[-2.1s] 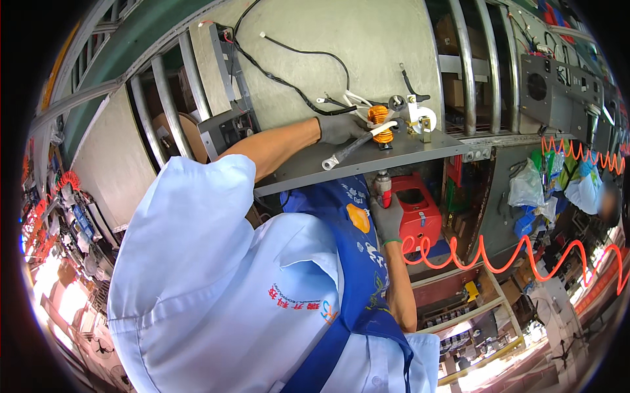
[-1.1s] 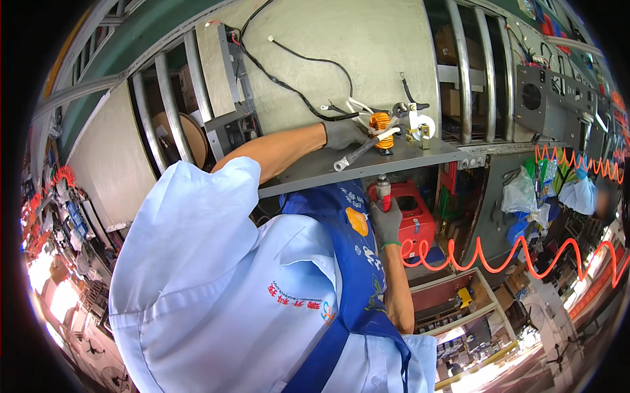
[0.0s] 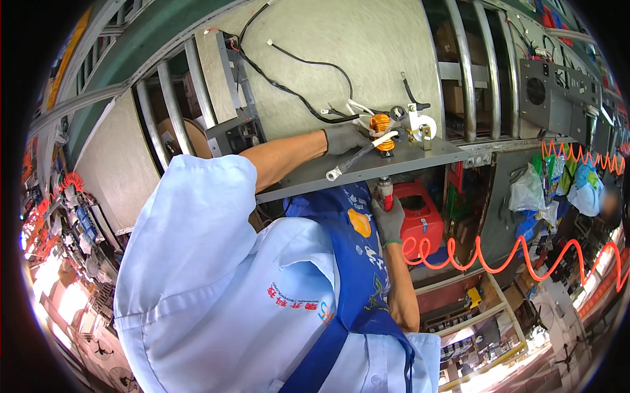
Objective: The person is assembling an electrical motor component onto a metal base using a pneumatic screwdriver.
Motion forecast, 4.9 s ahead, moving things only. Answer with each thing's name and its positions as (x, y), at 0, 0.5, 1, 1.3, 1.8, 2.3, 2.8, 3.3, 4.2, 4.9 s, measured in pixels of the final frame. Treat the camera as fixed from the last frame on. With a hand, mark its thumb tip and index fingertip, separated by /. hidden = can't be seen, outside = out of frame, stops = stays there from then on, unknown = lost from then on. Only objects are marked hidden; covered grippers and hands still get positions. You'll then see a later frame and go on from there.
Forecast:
left hand: (371, 139)/(376, 142) (377, 149)/(386, 139) (372, 147)/(383, 138) (369, 145)/(379, 135) (369, 143)/(379, 135) (373, 141)/(381, 138) (370, 149)/(379, 136) (372, 148)/(384, 133) (367, 138)/(374, 132) (395, 138)/(402, 134)

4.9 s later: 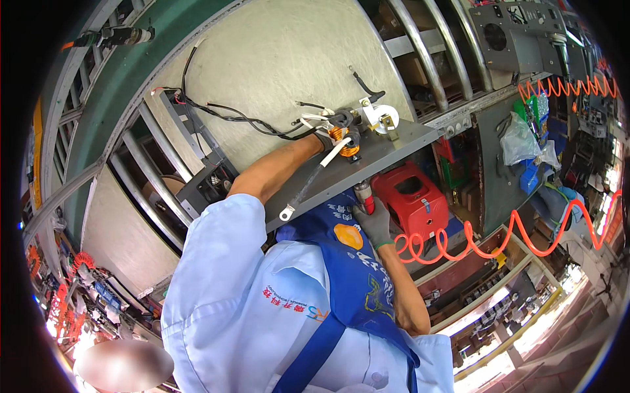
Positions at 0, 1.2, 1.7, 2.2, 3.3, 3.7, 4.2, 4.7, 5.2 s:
red and silver pneumatic screwdriver: (365, 196) (366, 192) (370, 194) (375, 190) (355, 184) (356, 184) (358, 183) (354, 188) (366, 191)
grey L-shaped metal base: (320, 185) (314, 182) (310, 190) (333, 171) (281, 170) (288, 167) (297, 165) (293, 173) (296, 180)
orange copper coil with cables: (345, 140) (343, 138) (348, 137) (353, 136) (320, 128) (324, 128) (328, 129) (325, 136) (338, 133)
left hand: (366, 134)/(372, 127) (339, 140)/(349, 134) (340, 149)/(349, 144) (328, 160)/(338, 151) (310, 140)/(310, 143) (319, 143)/(321, 147) (321, 147)/(328, 144) (319, 151)/(323, 150) (336, 152)/(350, 144)
right hand: (356, 208)/(366, 201) (358, 206)/(369, 204) (361, 205)/(370, 204) (358, 203)/(366, 199) (345, 200)/(355, 196) (349, 200)/(359, 197) (351, 199)/(360, 195) (349, 203)/(358, 198) (362, 208)/(371, 207)

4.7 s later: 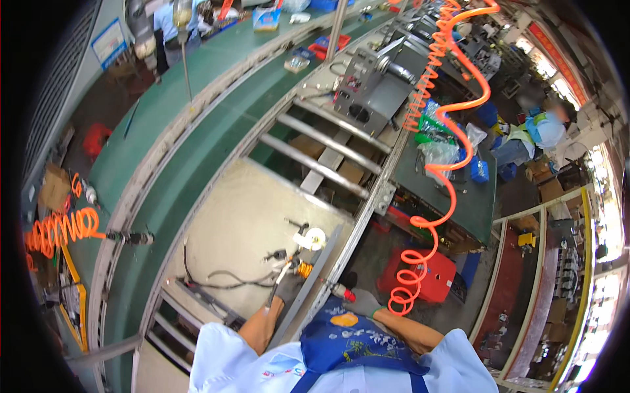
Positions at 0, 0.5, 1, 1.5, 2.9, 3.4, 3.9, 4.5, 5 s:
grey L-shaped metal base: (294, 305) (294, 305) (304, 306) (312, 308) (316, 306) (311, 305) (300, 303) (285, 304) (290, 301)
orange copper coil with cables: (302, 268) (305, 261) (307, 260) (318, 256) (322, 252) (319, 253) (309, 260) (297, 265) (300, 264)
left hand: (304, 280)/(307, 278) (311, 274)/(317, 264) (312, 268)/(309, 256) (317, 266)/(321, 264) (323, 264)/(327, 260) (319, 264)/(323, 259) (313, 269)/(314, 256) (315, 245)/(319, 241) (308, 272)/(312, 268)

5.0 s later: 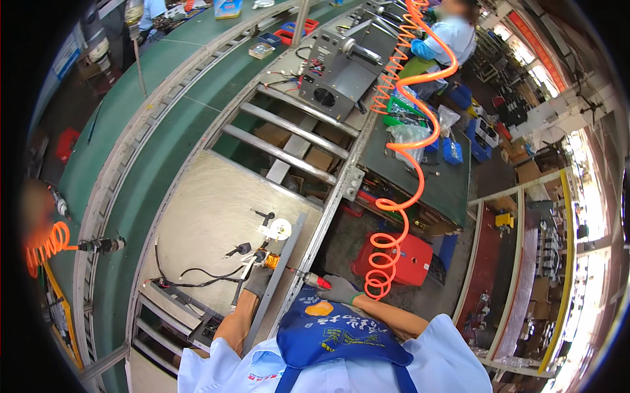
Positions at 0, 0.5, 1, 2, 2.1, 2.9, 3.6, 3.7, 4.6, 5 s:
red and silver pneumatic screwdriver: (316, 281) (318, 281) (323, 276) (317, 280) (318, 280) (320, 282) (323, 282) (321, 281) (320, 280) (346, 276)
right hand: (319, 294)/(325, 286) (319, 295)/(325, 286) (325, 288)/(331, 278) (319, 293)/(327, 286) (319, 293)/(327, 286) (322, 296)/(329, 289) (324, 296)/(332, 288) (324, 296)/(333, 288) (323, 293)/(328, 285) (352, 289)/(359, 280)

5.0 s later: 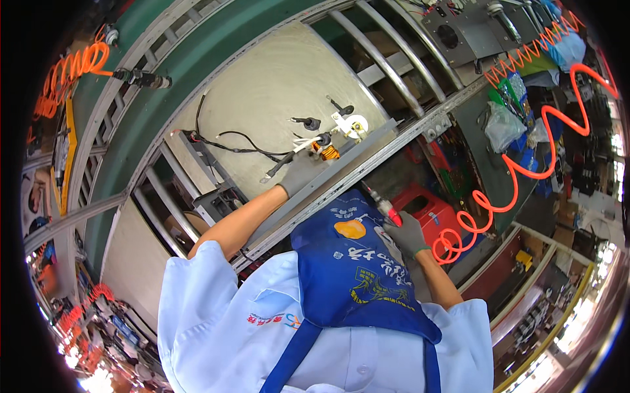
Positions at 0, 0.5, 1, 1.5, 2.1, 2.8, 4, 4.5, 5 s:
red and silver pneumatic screwdriver: (387, 210) (424, 174) hidden hidden (436, 150) stops
grey L-shaped metal base: (300, 196) (317, 174) (294, 206) (294, 206) (283, 206) (283, 202) (285, 198) (288, 198) (280, 207)
orange copper coil with cables: (327, 150) (324, 152) (321, 154) (318, 155) (337, 148) (352, 145) (347, 153) (341, 165) (337, 158)
left hand: (334, 162)/(326, 157) (356, 120)/(352, 107) (357, 145)/(329, 115) (285, 149)/(299, 159) (324, 121)/(312, 137) (326, 122)/(320, 132) (307, 112)/(309, 128) (331, 105)/(331, 121) (302, 133)/(320, 155)
right hand: (386, 227)/(395, 221) (429, 176)/(438, 179) (421, 141)/(421, 133) (415, 121)/(414, 113) (358, 133)/(363, 129) (368, 136)/(370, 134) (366, 141)/(367, 136) (357, 148)/(359, 144) (362, 146)/(365, 145)

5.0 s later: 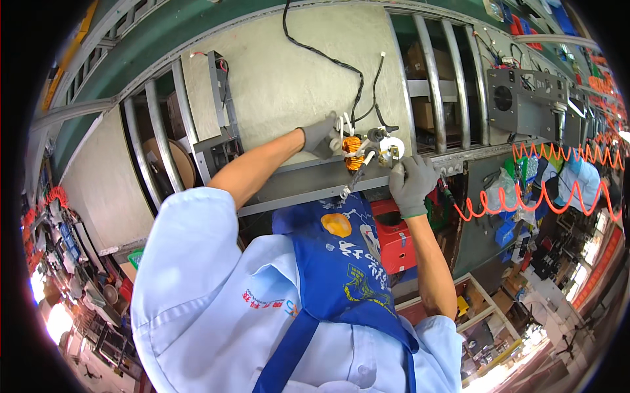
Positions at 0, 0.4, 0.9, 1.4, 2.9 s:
grey L-shaped metal base: (300, 187) (310, 184) (309, 180) (291, 162) (271, 134)
orange copper coil with cables: (352, 153) (357, 142) (355, 140) (347, 119) (322, 116)
left hand: (336, 115)/(340, 144) (360, 104)/(353, 117) (237, 113)/(210, 113) (198, 147)/(188, 138) (321, 172)/(319, 166)
right hand: (400, 166)/(401, 164) (403, 162)/(406, 158) (424, 149)/(411, 151) (406, 136)/(397, 126) (379, 242)/(375, 240)

